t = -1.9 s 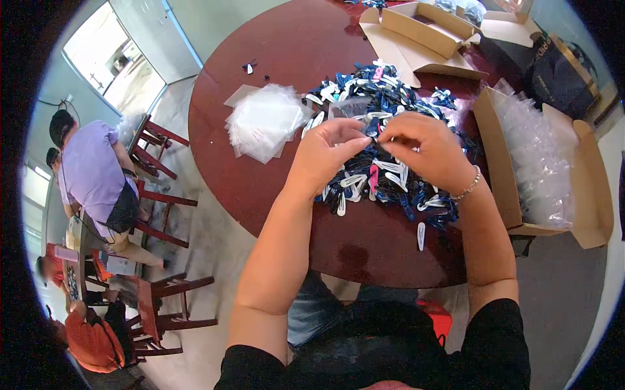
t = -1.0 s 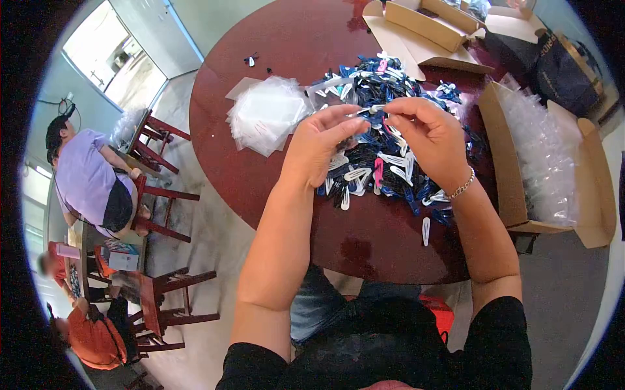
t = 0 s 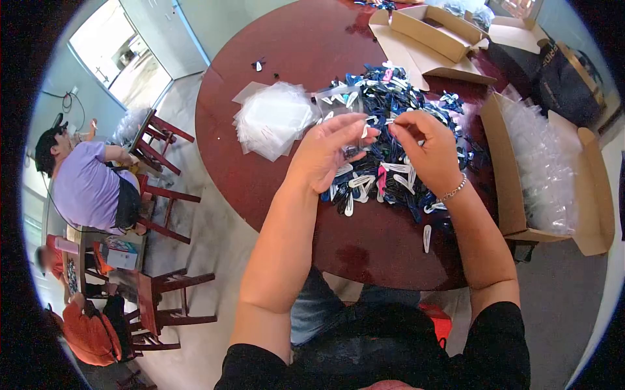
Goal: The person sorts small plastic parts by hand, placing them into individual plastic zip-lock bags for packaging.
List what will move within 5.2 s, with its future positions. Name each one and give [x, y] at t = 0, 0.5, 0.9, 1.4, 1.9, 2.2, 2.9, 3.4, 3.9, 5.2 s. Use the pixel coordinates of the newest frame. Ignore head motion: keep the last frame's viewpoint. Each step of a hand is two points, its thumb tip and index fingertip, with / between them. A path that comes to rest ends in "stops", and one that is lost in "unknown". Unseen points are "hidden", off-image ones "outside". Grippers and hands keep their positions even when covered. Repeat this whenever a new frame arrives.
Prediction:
clear zip-lock bag: [342, 113] [371, 127] [348, 113] [352, 113] [375, 131] [375, 130] [540, 179] hidden hidden hidden
white snap hair clip: hidden hidden [398, 168] [394, 150] [402, 128] [386, 142] hidden hidden hidden hidden
left hand: [360, 122]/[362, 117] [384, 152]/[387, 140] [364, 128]/[367, 125] [367, 132]/[368, 127] [389, 161]/[390, 146] [390, 160]/[396, 149] [386, 153]/[390, 144] [391, 156]/[394, 148] [402, 200]/[395, 202] [399, 191]/[395, 192]
right hand: [397, 129]/[398, 125] [404, 128]/[401, 120] [419, 179]/[406, 165] [404, 157]/[405, 153] [407, 135]/[401, 118] [402, 133]/[398, 113] [559, 170]/[558, 178] [556, 198]/[564, 193] [349, 135]/[345, 120] [351, 125]/[347, 122]

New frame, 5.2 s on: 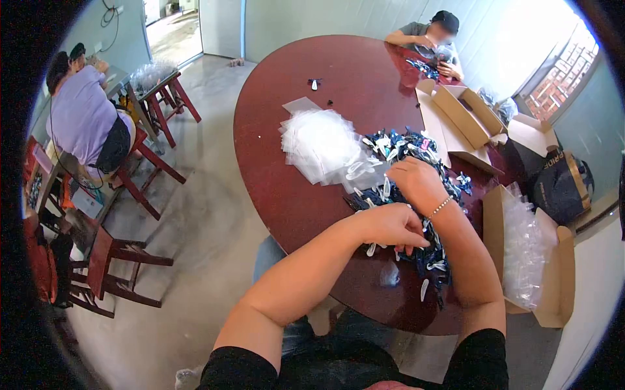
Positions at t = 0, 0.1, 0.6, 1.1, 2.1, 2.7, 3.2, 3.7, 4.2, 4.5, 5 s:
clear zip-lock bag: [366, 174] [373, 174] [424, 196] [419, 188] [437, 197] [431, 199] [441, 205] [437, 214] [435, 220] [430, 209] [424, 192]
left hand: [426, 247]/[417, 246] [426, 243]/[420, 243] [405, 169]/[420, 191] [416, 195]/[413, 201] [427, 203]/[427, 200] [419, 210]/[418, 212] [420, 218]/[422, 216] [418, 229]/[431, 216] [419, 254]/[436, 225] [422, 239]/[431, 223] [426, 218]/[423, 207]
right hand: [397, 180]/[394, 176] [402, 182]/[400, 179] [442, 191]/[442, 185] [464, 200]/[467, 189] [449, 200]/[444, 196] [449, 208]/[459, 193] [440, 217]/[447, 210] [427, 231]/[424, 221] [416, 247]/[415, 233] [430, 238]/[433, 225] [429, 308]/[449, 283]

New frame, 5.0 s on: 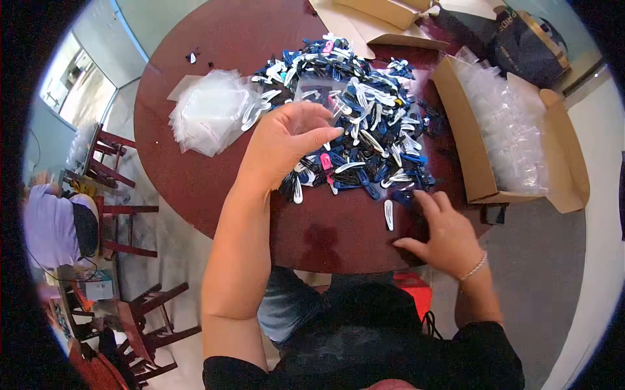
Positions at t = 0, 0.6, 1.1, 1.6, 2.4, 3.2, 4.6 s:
clear zip-lock bag: [316, 100] [306, 94] [301, 94] [306, 97] [334, 124] [307, 97] [286, 89]
white snap hair clip: [389, 214] [351, 119] hidden hidden hidden hidden hidden
left hand: [334, 132]/[328, 118] [322, 120]/[318, 111] [321, 119]/[313, 108] [324, 121]/[318, 111] [345, 154]/[347, 129] [326, 123]/[324, 112] [310, 106]/[309, 101]
right hand: [403, 237]/[419, 197] [366, 128]/[367, 120] [377, 111]/[379, 106] [392, 100]/[392, 95] [373, 119]/[365, 100] [362, 181]/[376, 171] [353, 168]/[349, 150]

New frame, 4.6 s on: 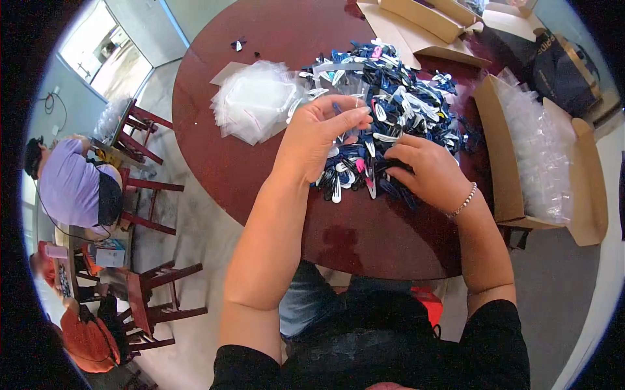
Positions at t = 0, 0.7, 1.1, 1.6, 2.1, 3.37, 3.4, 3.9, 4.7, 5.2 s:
clear zip-lock bag: [340, 90] [350, 93] [350, 93] [385, 139] [363, 100] [354, 96] [355, 95] [366, 102] [369, 105] [370, 106]
left hand: [363, 109]/[360, 104] [371, 118]/[367, 113] [370, 119]/[367, 112] [389, 165]/[394, 143] [379, 135]/[380, 123] [374, 120]/[371, 114] [374, 120]/[371, 115] [380, 131]/[380, 126] stops
right hand: [394, 175]/[392, 157] [398, 149]/[396, 136] [396, 141]/[395, 130] [411, 136]/[411, 118] [417, 144]/[415, 130] [417, 156]/[414, 145] [417, 156]/[414, 145] [426, 154]/[426, 149] [428, 144]/[422, 132] [422, 158]/[421, 151]

